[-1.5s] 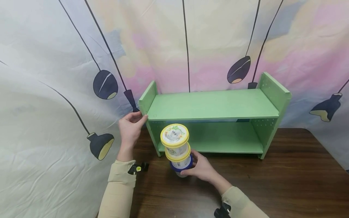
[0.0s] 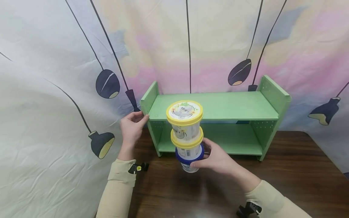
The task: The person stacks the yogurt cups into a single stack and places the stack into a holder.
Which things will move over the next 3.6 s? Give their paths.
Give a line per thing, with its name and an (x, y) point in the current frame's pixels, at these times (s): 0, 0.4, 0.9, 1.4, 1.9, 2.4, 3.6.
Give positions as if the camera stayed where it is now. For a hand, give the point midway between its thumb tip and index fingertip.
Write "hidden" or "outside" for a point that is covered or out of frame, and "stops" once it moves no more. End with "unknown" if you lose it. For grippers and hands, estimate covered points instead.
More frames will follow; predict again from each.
stack of three yogurt cups: (187, 137) (195, 124) (201, 109) (204, 95) (211, 87) (212, 85) (207, 82)
right hand: (188, 152) (195, 140) (201, 128) (204, 114) (209, 106) (210, 102) (204, 96)

